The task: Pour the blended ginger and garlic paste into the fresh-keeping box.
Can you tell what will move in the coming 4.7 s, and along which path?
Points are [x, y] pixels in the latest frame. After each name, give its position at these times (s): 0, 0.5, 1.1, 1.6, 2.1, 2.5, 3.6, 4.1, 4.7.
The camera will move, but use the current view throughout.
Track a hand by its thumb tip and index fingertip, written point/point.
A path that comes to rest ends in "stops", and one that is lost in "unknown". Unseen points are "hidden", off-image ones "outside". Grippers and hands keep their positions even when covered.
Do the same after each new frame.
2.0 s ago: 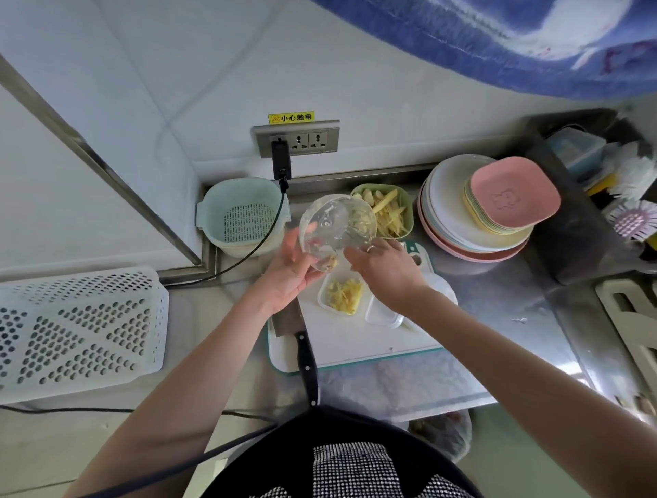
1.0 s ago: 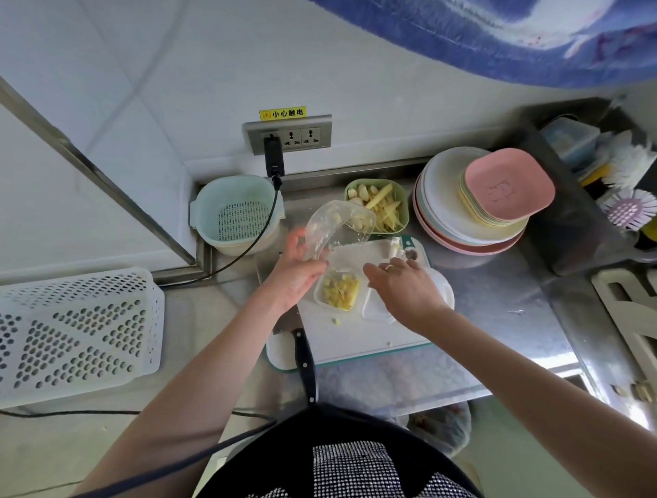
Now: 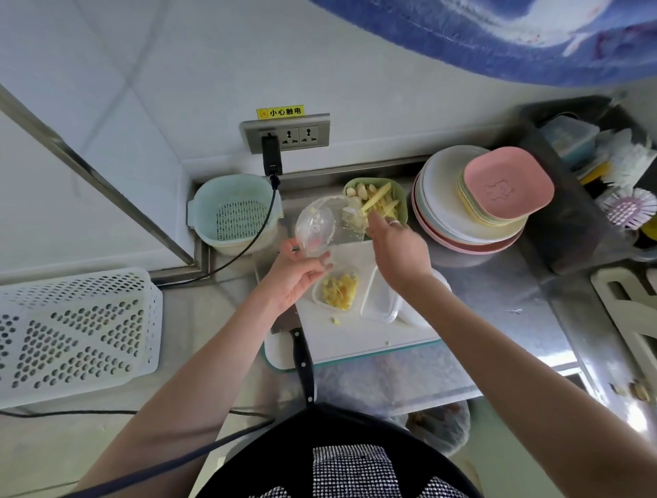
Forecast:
clear round blender bowl: [330, 224] [328, 223] [328, 228] [297, 245] [322, 263] hidden hidden hidden [310, 300]
clear fresh-keeping box with hinged lid: [339, 286] [339, 286] [339, 286] [339, 286] [384, 303] [360, 301] [314, 282] [326, 272] [341, 259]
small white plastic spoon: hidden [346, 238] [354, 281] [386, 258] [417, 237] [379, 217] [369, 261] [360, 277] [339, 311]
left hand: [327, 267]/[310, 234] [331, 271]/[325, 234] [325, 266]/[319, 242] [297, 273]/[296, 264] [306, 289]/[298, 272] [348, 251]/[348, 245] [271, 243]/[295, 252] [283, 222]/[309, 226] [340, 253]/[326, 236]
right hand: [386, 236]/[375, 227] [353, 236]/[359, 237] [360, 274]/[368, 274] [385, 277]/[412, 280] [419, 253]/[432, 258] [379, 236]/[391, 242] [377, 273]/[380, 266] [351, 263]/[338, 234] [346, 252]/[357, 237]

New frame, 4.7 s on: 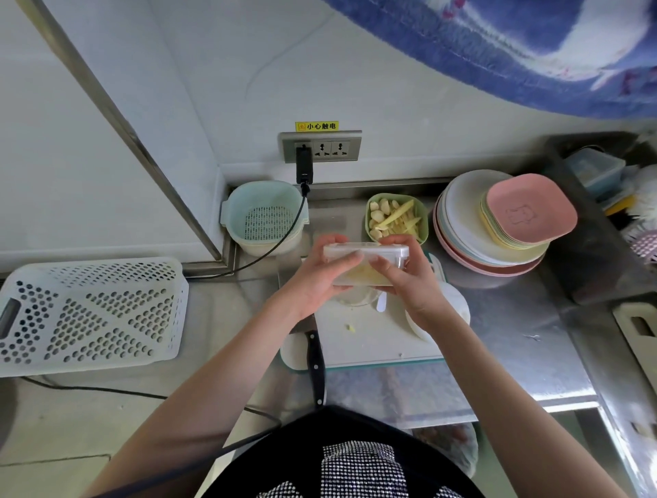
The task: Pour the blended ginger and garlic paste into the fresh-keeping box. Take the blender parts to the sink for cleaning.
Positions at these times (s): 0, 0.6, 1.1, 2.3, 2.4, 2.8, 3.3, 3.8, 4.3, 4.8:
clear round blender bowl: [355, 293] [355, 293] [355, 293] [355, 293] [355, 293] [355, 293] [355, 293] [335, 293] [349, 292] [356, 280]
clear fresh-keeping box with hinged lid: [364, 264] [347, 264] [349, 257] [334, 259] [321, 259] [236, 298] stops
small white plastic spoon: [382, 301] [382, 301] [382, 301] [382, 301] [382, 301] [382, 301] [374, 281] [381, 279] [383, 272] [383, 272]
round white blender lid: [448, 309] [448, 309] [448, 309] [448, 309] [448, 309] [448, 309] [448, 309] [448, 309] [432, 300] [381, 293]
left hand: [365, 258]/[351, 242] [354, 278]/[337, 222] [355, 263]/[351, 259] [344, 270]/[330, 244] [331, 268]/[320, 239] [257, 308]/[218, 288] [253, 306]/[201, 289] [315, 298]/[314, 286] [332, 309]/[330, 298] [351, 295]/[349, 282]
right hand: [370, 257]/[380, 245] [366, 247]/[365, 241] [351, 258]/[357, 246] [338, 279]/[364, 227] [339, 276]/[363, 228] [371, 283]/[385, 270] [372, 293]/[381, 286] [376, 293]/[381, 288] [405, 310]/[435, 276] [407, 264]/[406, 252]

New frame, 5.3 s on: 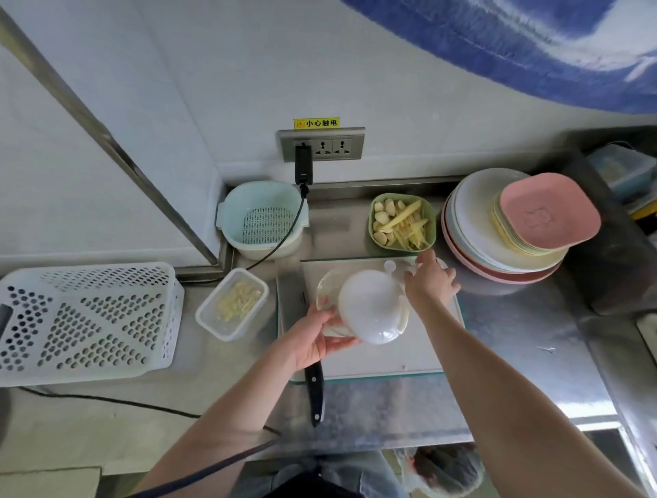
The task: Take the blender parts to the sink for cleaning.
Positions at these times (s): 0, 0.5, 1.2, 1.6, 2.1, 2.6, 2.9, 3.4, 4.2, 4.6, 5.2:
clear round blender bowl: [339, 293] [330, 294] [334, 305] [344, 289] [333, 301] [336, 288] [417, 302] outside outside outside outside
round white blender lid: [373, 305] [364, 310] [376, 316] [381, 300] [373, 301] [379, 305] [433, 323] outside outside outside outside
blender blade with white shaft: [414, 267] [383, 280] [341, 279] [347, 274] [342, 276] [340, 279] [403, 282] [636, 401] outside outside outside
left hand: [344, 310]/[340, 298] [343, 312]/[342, 301] [346, 332]/[346, 292] [352, 326]/[351, 288] [356, 304]/[356, 288] [363, 305]/[348, 284] [420, 317]/[407, 285] [645, 454]/[620, 407] outside outside outside
right hand: [410, 271]/[419, 263] [368, 282]/[369, 261] [338, 280]/[335, 268] [351, 312]/[390, 259] [347, 316]/[388, 260] [388, 285]/[404, 267] [457, 303]/[454, 294] outside outside outside outside

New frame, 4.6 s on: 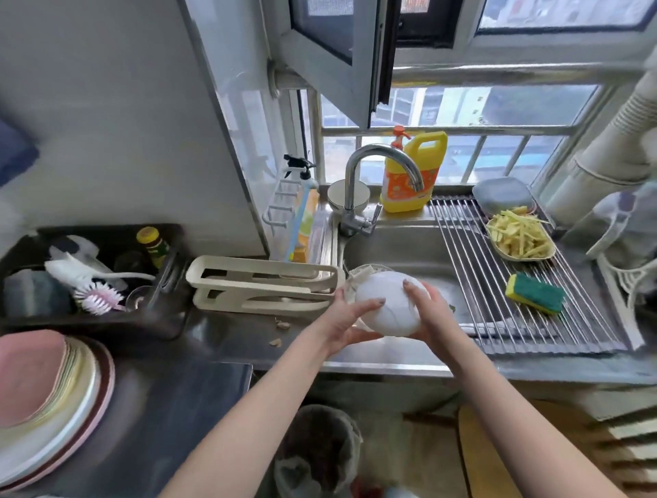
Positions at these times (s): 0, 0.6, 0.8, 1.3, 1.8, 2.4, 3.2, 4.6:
clear round blender bowl: [364, 287] [378, 265] [385, 261] [381, 268] [388, 264] [391, 248] [393, 253] [413, 238]
round white blender lid: [390, 304] [400, 284] [406, 281] [407, 281] [464, 272] [483, 278] [478, 285] [478, 285]
blender blade with white shaft: [359, 277] [377, 254] [383, 251] [380, 257] [383, 262] [385, 246] [386, 252] [421, 223]
left hand: [387, 303]/[362, 286] [393, 271]/[370, 270] [383, 256]/[374, 264] [379, 270]/[369, 267] [376, 264]/[370, 265] [382, 254]/[376, 247] [381, 264]/[374, 250] [398, 238]/[398, 232]
right hand: [404, 281]/[401, 282] [413, 265]/[413, 265] [411, 259]/[417, 261] [412, 259]/[416, 263] [477, 256]/[476, 261] [477, 298]/[467, 274] [379, 208]/[374, 210] [425, 216]/[420, 218]

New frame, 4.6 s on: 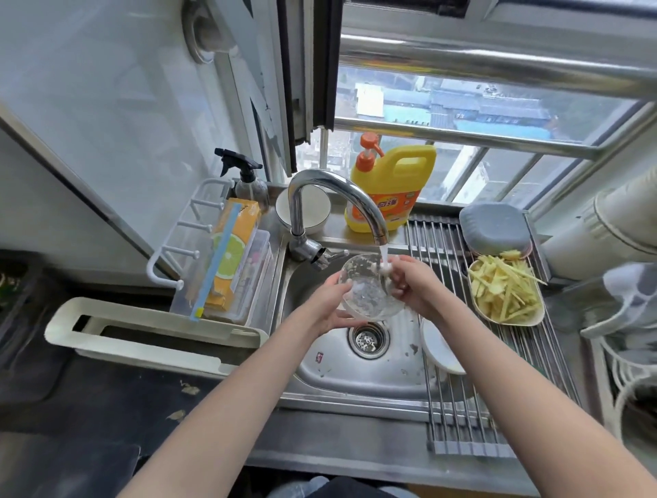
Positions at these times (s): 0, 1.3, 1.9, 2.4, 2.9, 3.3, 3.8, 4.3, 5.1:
clear round blender bowl: [372, 286] [374, 268] [382, 269] [378, 272] [373, 275] [372, 271] [381, 276] [381, 278] [363, 295]
blender blade with white shaft: [384, 270] [376, 255] [380, 259] [388, 258] [378, 254] [383, 253] [450, 268] [442, 273] [442, 273]
left hand: [351, 286]/[354, 275] [372, 266]/[371, 258] [371, 263]/[372, 259] [360, 284]/[364, 265] [359, 291]/[363, 270] [363, 282]/[361, 267] [366, 289]/[361, 269] [366, 304]/[371, 282] [345, 308]/[350, 299]
right hand: [390, 261]/[383, 265] [376, 245]/[385, 246] [388, 266]/[384, 252] [395, 255]/[388, 251] [373, 256]/[381, 260] [392, 261]/[385, 259] [462, 268]/[454, 266] [395, 261]/[400, 246] [385, 290]/[381, 296]

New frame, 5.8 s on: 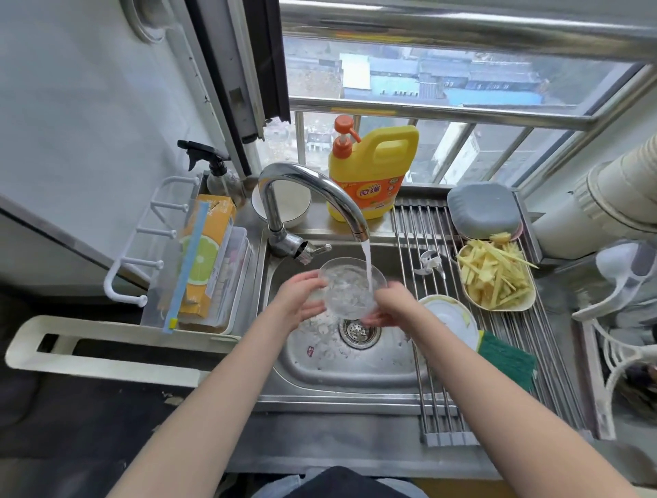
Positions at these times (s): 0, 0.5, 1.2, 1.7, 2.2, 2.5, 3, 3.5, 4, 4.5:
clear round blender bowl: [351, 289] [355, 277] [366, 274] [369, 262] [362, 278] [349, 279] [351, 293] [346, 274] [349, 283] [357, 269]
left hand: [330, 286]/[325, 277] [335, 285]/[335, 292] [330, 244]/[335, 262] [359, 239]/[366, 257] [340, 285]/[345, 270] [330, 278]/[333, 274] [331, 272]/[333, 276] [336, 290]/[334, 289] [326, 278]/[329, 272] [331, 275]/[337, 261]
right hand: [379, 299]/[375, 294] [380, 296]/[372, 246] [404, 259]/[367, 263] [356, 294]/[365, 294] [357, 306]/[363, 309] [356, 286]/[360, 300] [368, 294]/[371, 288] [366, 280]/[368, 259] [375, 278]/[374, 280] [370, 292]/[367, 281]

